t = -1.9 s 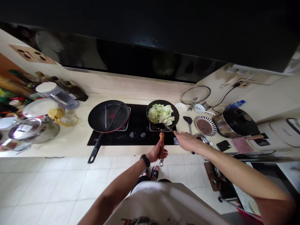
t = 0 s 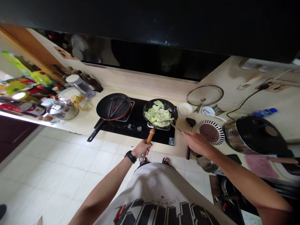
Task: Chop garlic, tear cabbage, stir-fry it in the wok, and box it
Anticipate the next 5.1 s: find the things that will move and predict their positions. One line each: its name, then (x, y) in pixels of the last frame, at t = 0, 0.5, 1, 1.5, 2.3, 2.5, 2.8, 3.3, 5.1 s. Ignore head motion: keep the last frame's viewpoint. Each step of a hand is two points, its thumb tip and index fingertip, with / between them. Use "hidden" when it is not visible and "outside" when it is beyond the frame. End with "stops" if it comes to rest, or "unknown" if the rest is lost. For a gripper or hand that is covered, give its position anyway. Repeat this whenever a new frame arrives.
metal spatula with wooden handle: (176, 128) (170, 128) (178, 118) (176, 125) (172, 123) (170, 121) (168, 120) (168, 123) hidden
right hand: (189, 137)/(183, 131) (178, 137)/(173, 130) (187, 128)/(183, 123) (185, 136)/(180, 129) (182, 132)/(174, 125) (182, 130)/(173, 122) (180, 126)/(171, 119) (181, 134)/(171, 125) unknown

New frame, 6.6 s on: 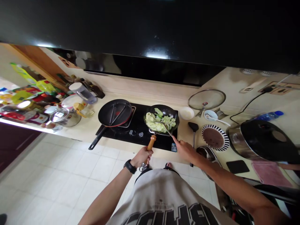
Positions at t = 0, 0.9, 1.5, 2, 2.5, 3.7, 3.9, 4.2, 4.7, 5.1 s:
metal spatula with wooden handle: (170, 133) (168, 125) (169, 124) (174, 126) (181, 121) (177, 131) (174, 133) (172, 133) (178, 128) (176, 129)
right hand: (180, 146)/(174, 136) (174, 134)/(171, 126) (172, 131)/(169, 124) (180, 135)/(175, 127) (184, 129)/(181, 122) (187, 142)/(181, 134) (183, 142)/(178, 135) (181, 141)/(176, 134) (183, 138)/(178, 131) (184, 140)/(178, 132)

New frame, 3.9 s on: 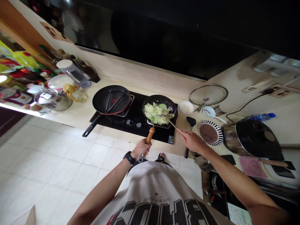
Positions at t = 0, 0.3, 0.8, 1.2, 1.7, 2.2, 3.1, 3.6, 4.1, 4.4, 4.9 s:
metal spatula with wooden handle: (174, 126) (172, 126) (178, 121) (176, 122) (173, 120) (173, 117) (176, 122) (183, 111) (171, 115) (167, 124) (170, 124)
right hand: (182, 135)/(177, 128) (180, 134)/(175, 127) (182, 131)/(178, 124) (182, 133)/(177, 125) (181, 129)/(176, 122) (175, 125)/(171, 119) (187, 130)/(180, 124) (187, 121)/(184, 115) (171, 118)/(169, 117) (176, 137)/(171, 127) (178, 135)/(173, 127)

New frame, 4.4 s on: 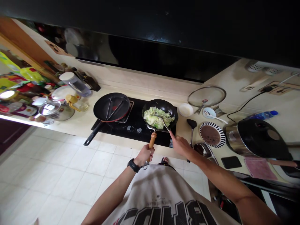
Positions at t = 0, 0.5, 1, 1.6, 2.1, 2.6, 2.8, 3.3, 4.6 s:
metal spatula with wooden handle: (167, 128) (170, 128) (170, 123) (173, 124) (175, 118) (176, 119) (176, 119) (184, 114) outside
left hand: (156, 150)/(153, 148) (157, 149)/(153, 148) (156, 150)/(153, 148) (156, 149)/(153, 148) (156, 150)/(152, 149) (155, 149)/(152, 148) (156, 149)/(152, 149) (156, 147)/(154, 147) outside
right hand: (176, 141)/(171, 131) (178, 139)/(173, 131) (176, 131)/(172, 124) (182, 135)/(176, 127) (180, 124)/(179, 120) (183, 121)/(181, 121) (185, 122)/(182, 122) (192, 117)/(188, 116) outside

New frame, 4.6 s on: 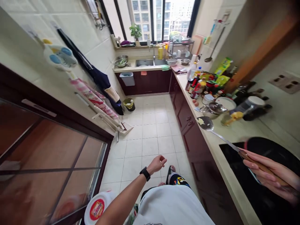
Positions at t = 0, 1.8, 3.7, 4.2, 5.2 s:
metal spatula with wooden handle: (233, 146) (165, 95) outside outside outside
left hand: (168, 159)/(165, 161) (143, 104)/(142, 108) outside outside outside
right hand: (236, 146)/(240, 148) (161, 99)/(164, 100) outside outside outside

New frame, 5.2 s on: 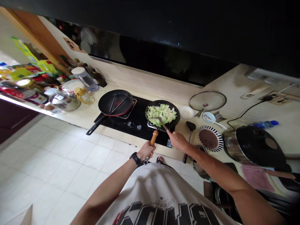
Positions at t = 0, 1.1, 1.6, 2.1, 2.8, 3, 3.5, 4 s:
black wok with wooden handle: (162, 116) (164, 106) (163, 116) (167, 105) (164, 115) (167, 108) (163, 116) (159, 111)
metal spatula with wooden handle: (165, 128) (186, 116) (187, 125) (192, 117) (192, 123) (190, 118) (182, 120) (171, 118)
left hand: (157, 147)/(154, 145) (158, 136)/(153, 134) (157, 146)/(153, 144) (159, 136)/(154, 136) (155, 146)/(151, 144) (160, 137)/(153, 136) (156, 147)/(152, 145) (153, 147)/(148, 144)
right hand: (173, 136)/(169, 129) (191, 134)/(188, 126) (190, 138)/(188, 130) (194, 135)/(192, 127) (194, 137)/(192, 129) (193, 132)/(191, 125) (182, 128)/(182, 124) (175, 118)/(173, 120)

